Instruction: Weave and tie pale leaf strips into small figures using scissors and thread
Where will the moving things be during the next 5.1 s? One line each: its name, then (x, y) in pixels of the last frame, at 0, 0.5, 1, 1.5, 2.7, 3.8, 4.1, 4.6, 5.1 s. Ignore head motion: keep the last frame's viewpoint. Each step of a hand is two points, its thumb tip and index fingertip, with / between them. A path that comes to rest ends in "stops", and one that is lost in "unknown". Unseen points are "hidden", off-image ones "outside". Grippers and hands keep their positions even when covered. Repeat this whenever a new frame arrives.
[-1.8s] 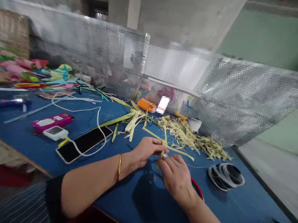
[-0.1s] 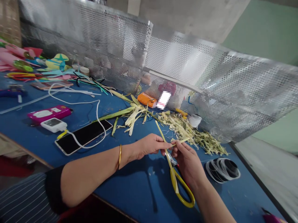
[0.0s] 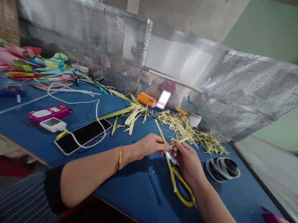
cross-shaped woven pale leaf strip figure: (167, 148) (169, 152) (169, 156) (171, 159) (166, 141) (165, 144) (165, 141) (167, 151) (164, 147)
left hand: (174, 147)/(168, 153) (176, 153)/(172, 159) (176, 156)/(169, 166) (176, 160)/(174, 168) (170, 144)/(171, 143) (167, 143)/(168, 142) (168, 142)/(168, 140) (171, 152)/(167, 156) (168, 147)/(169, 147)
right hand: (175, 141)/(172, 144) (177, 140)/(174, 145) (168, 146)/(166, 152) (173, 142)/(173, 149) (160, 151)/(159, 162) (163, 152)/(164, 164) (174, 141)/(168, 149) (177, 140)/(175, 146) (176, 140)/(173, 143)

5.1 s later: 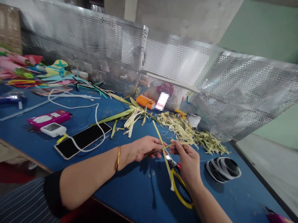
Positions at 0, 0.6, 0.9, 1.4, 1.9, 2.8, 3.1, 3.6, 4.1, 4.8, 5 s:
cross-shaped woven pale leaf strip figure: (164, 148) (162, 146) (162, 140) (161, 140) (165, 147) (166, 149) (170, 156) (164, 140) (164, 139) (166, 152) (162, 142)
left hand: (167, 149)/(169, 148) (167, 146)/(167, 148) (165, 139)/(164, 140) (164, 140)/(163, 139) (169, 147)/(168, 150) (168, 155)/(162, 161) (171, 160)/(162, 166) (167, 139)/(167, 142) (166, 135)/(166, 142) (170, 150)/(161, 161) (165, 139)/(163, 148)
right hand: (175, 141)/(173, 144) (173, 143)/(171, 146) (178, 138)/(174, 142) (164, 148)/(165, 161) (174, 140)/(172, 146) (168, 147)/(166, 149) (172, 146)/(173, 155) (168, 148)/(167, 152) (169, 147)/(169, 154) (178, 146)/(177, 149) (167, 153)/(165, 156)

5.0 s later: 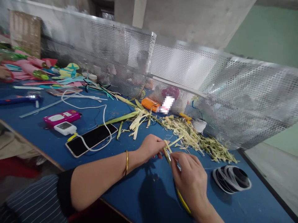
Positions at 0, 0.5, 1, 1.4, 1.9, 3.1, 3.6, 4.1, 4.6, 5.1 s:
cross-shaped woven pale leaf strip figure: (167, 146) (170, 147) (169, 149) (169, 151) (172, 150) (167, 145) (170, 150) (172, 150) (169, 147) (172, 149)
left hand: (170, 142)/(167, 152) (172, 150)/(173, 149) (173, 152)/(173, 151) (176, 153)/(177, 152) (176, 151)/(175, 149) (172, 147)/(171, 146) (172, 154)/(174, 155) (172, 153)/(173, 152) (171, 149)/(168, 145) (170, 151)/(168, 149)
right hand: (172, 157)/(171, 160) (173, 155)/(170, 157) (162, 162)/(156, 160) (170, 154)/(169, 158) (176, 148)/(177, 154) (177, 148)/(182, 139) (176, 149)/(174, 152) (174, 148)/(176, 158) (183, 148)/(181, 150) (173, 151)/(176, 156)

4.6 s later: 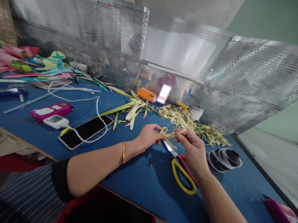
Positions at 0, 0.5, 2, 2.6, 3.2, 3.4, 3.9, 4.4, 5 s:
cross-shaped woven pale leaf strip figure: (165, 135) (168, 136) (172, 151) (165, 134) (164, 130) (165, 131) (165, 132) (164, 133) (168, 140)
left hand: (167, 137)/(164, 133) (166, 138)/(165, 136) (178, 156)/(174, 161) (171, 134)/(166, 138) (169, 128)/(167, 133) (169, 132)/(168, 135) (167, 132)/(166, 135) (167, 132)/(167, 130) (175, 139)/(169, 146)
right hand: (178, 134)/(177, 137) (169, 138)/(171, 143) (177, 133)/(175, 137) (160, 146)/(156, 147) (160, 150)/(156, 153) (155, 156)/(152, 159) (171, 138)/(170, 140) (167, 142)/(168, 154) (175, 134)/(175, 143)

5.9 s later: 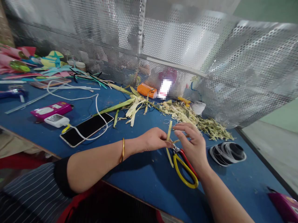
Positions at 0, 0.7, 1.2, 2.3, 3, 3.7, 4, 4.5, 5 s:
cross-shaped woven pale leaf strip figure: (169, 142) (171, 148) (167, 126) (165, 129) (163, 129) (165, 135) (167, 136) (170, 143) (170, 147)
left hand: (176, 148)/(166, 151) (176, 156)/(171, 161) (171, 128)/(173, 129) (170, 130)/(169, 131) (167, 129)/(169, 129) (172, 137)/(167, 141) (173, 136)/(168, 142) (174, 138)/(173, 146) (178, 148)/(175, 154)
right hand: (176, 130)/(174, 130) (175, 133)/(177, 140) (171, 135)/(171, 141) (169, 136)/(169, 144) (166, 139)/(164, 145) (173, 134)/(174, 142) (175, 134)/(175, 140) (176, 130)/(173, 132) (174, 132)/(178, 139)

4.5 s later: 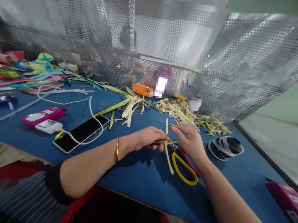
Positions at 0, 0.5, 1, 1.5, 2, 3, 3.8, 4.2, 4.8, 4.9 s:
cross-shaped woven pale leaf strip figure: (167, 142) (167, 146) (164, 127) (163, 129) (169, 126) (166, 126) (168, 133) (170, 135) (169, 135) (170, 139)
left hand: (171, 136)/(170, 145) (174, 146)/(172, 153) (163, 124)/(165, 129) (163, 128)/(163, 131) (167, 128)/(173, 129) (172, 131)/(170, 129) (171, 134)/(166, 139) (172, 137)/(172, 139) (170, 135)/(171, 138) (170, 140)/(170, 145)
right hand: (172, 128)/(170, 130) (171, 130)/(175, 137) (165, 131)/(162, 133) (165, 135)/(163, 139) (169, 130)/(168, 139) (176, 129)/(172, 125) (174, 126)/(172, 130) (173, 128)/(176, 134) (187, 122)/(187, 117) (173, 129)/(171, 130)

